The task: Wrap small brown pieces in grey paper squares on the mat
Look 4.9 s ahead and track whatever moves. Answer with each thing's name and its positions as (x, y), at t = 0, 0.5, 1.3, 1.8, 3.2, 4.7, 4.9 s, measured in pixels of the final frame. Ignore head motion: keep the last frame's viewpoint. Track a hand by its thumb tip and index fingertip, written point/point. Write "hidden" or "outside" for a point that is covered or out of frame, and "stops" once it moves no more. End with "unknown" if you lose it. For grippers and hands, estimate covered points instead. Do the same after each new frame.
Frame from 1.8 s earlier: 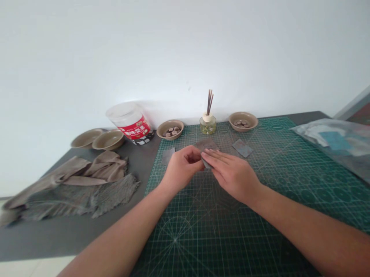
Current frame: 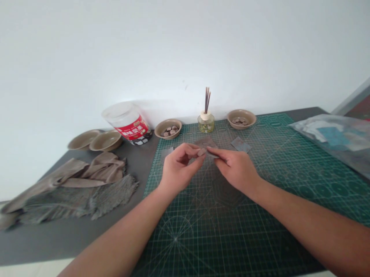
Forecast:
grey sandpaper square: (214, 154) (223, 153) (209, 161) (209, 163) (208, 178) (203, 177) (207, 177)
small brown piece: (202, 152) (202, 150) (202, 154) (201, 154) (205, 156) (208, 172) (209, 166)
left hand: (205, 159)/(197, 161) (206, 156)/(202, 150) (205, 156)/(202, 156) (205, 157)/(202, 156) (205, 159)/(203, 151) (207, 185)/(209, 176) (206, 185)/(210, 172)
right hand: (216, 159)/(206, 148) (221, 153)/(210, 142) (216, 162)/(202, 151) (216, 162)/(201, 151) (209, 168)/(205, 151) (211, 174)/(207, 168) (212, 169)/(207, 163)

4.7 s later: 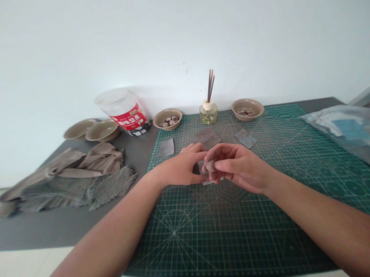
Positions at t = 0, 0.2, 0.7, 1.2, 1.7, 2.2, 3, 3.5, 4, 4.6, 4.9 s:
small brown piece: (210, 165) (211, 160) (209, 158) (208, 161) (213, 163) (209, 160) (212, 168) (213, 164) (212, 162) (210, 161) (208, 156)
left hand: (208, 179)/(211, 169) (207, 179)/(211, 166) (205, 175)/(207, 159) (205, 176)/(207, 159) (205, 176)/(207, 158) stops
right hand: (214, 168)/(209, 162) (214, 163)/(209, 156) (213, 163)/(208, 160) (210, 169)/(207, 168) (213, 169)/(214, 171) (210, 168)/(212, 169) (214, 171)/(215, 174) (217, 172)/(219, 174) (215, 170)/(215, 172) (210, 168)/(211, 169) (207, 162)/(209, 163)

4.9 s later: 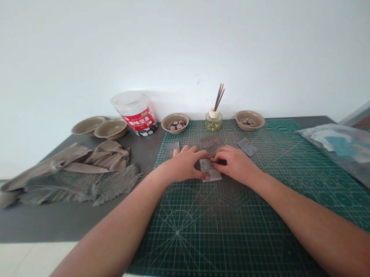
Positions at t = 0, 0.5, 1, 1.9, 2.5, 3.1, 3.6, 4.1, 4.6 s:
grey sandpaper square: (210, 170) (210, 171) (210, 171) (210, 170) (209, 159) (200, 145) (195, 150) (191, 150) (191, 150)
light grey sandpaper square: (172, 149) (172, 149) (172, 149) (172, 149) (172, 149) hidden hidden (173, 151) (171, 165)
small brown piece: (212, 160) (214, 165) (214, 165) (226, 162) (232, 166) (231, 169) (228, 168) hidden hidden
left hand: (209, 179)/(210, 161) (210, 179)/(210, 161) (210, 178)/(210, 160) (208, 179)/(211, 158) (211, 171)/(208, 158) (201, 153)/(202, 145) (194, 158)/(194, 152) (176, 161)/(174, 152) (166, 163)/(165, 164)
right hand: (212, 166)/(213, 167) (212, 170)/(215, 172) (211, 172)/(213, 173) (229, 168)/(222, 161) (235, 173)/(228, 171) (234, 176)/(224, 172) (233, 176)/(223, 172) (231, 173)/(224, 167) (235, 172)/(232, 169)

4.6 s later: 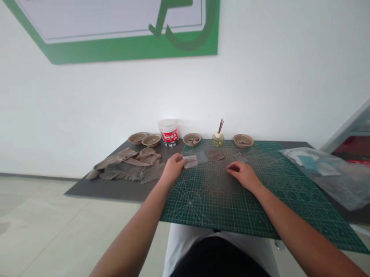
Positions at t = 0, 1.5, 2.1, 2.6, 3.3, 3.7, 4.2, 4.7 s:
light grey sandpaper square: (190, 162) (219, 161) (221, 161) stops
left hand: (187, 161)/(186, 162) (214, 158)/(212, 161) (211, 155)/(207, 157) (216, 161)/(214, 158) (216, 163)/(216, 159) (217, 165)/(217, 162) (216, 167)/(215, 162) (216, 169)/(216, 164)
right hand: (229, 171)/(227, 170) (217, 164)/(218, 160) (218, 164)/(222, 162) (220, 166)/(217, 158) (217, 163)/(219, 159) (215, 170)/(218, 163) (219, 165)/(218, 164) (218, 165)/(217, 165)

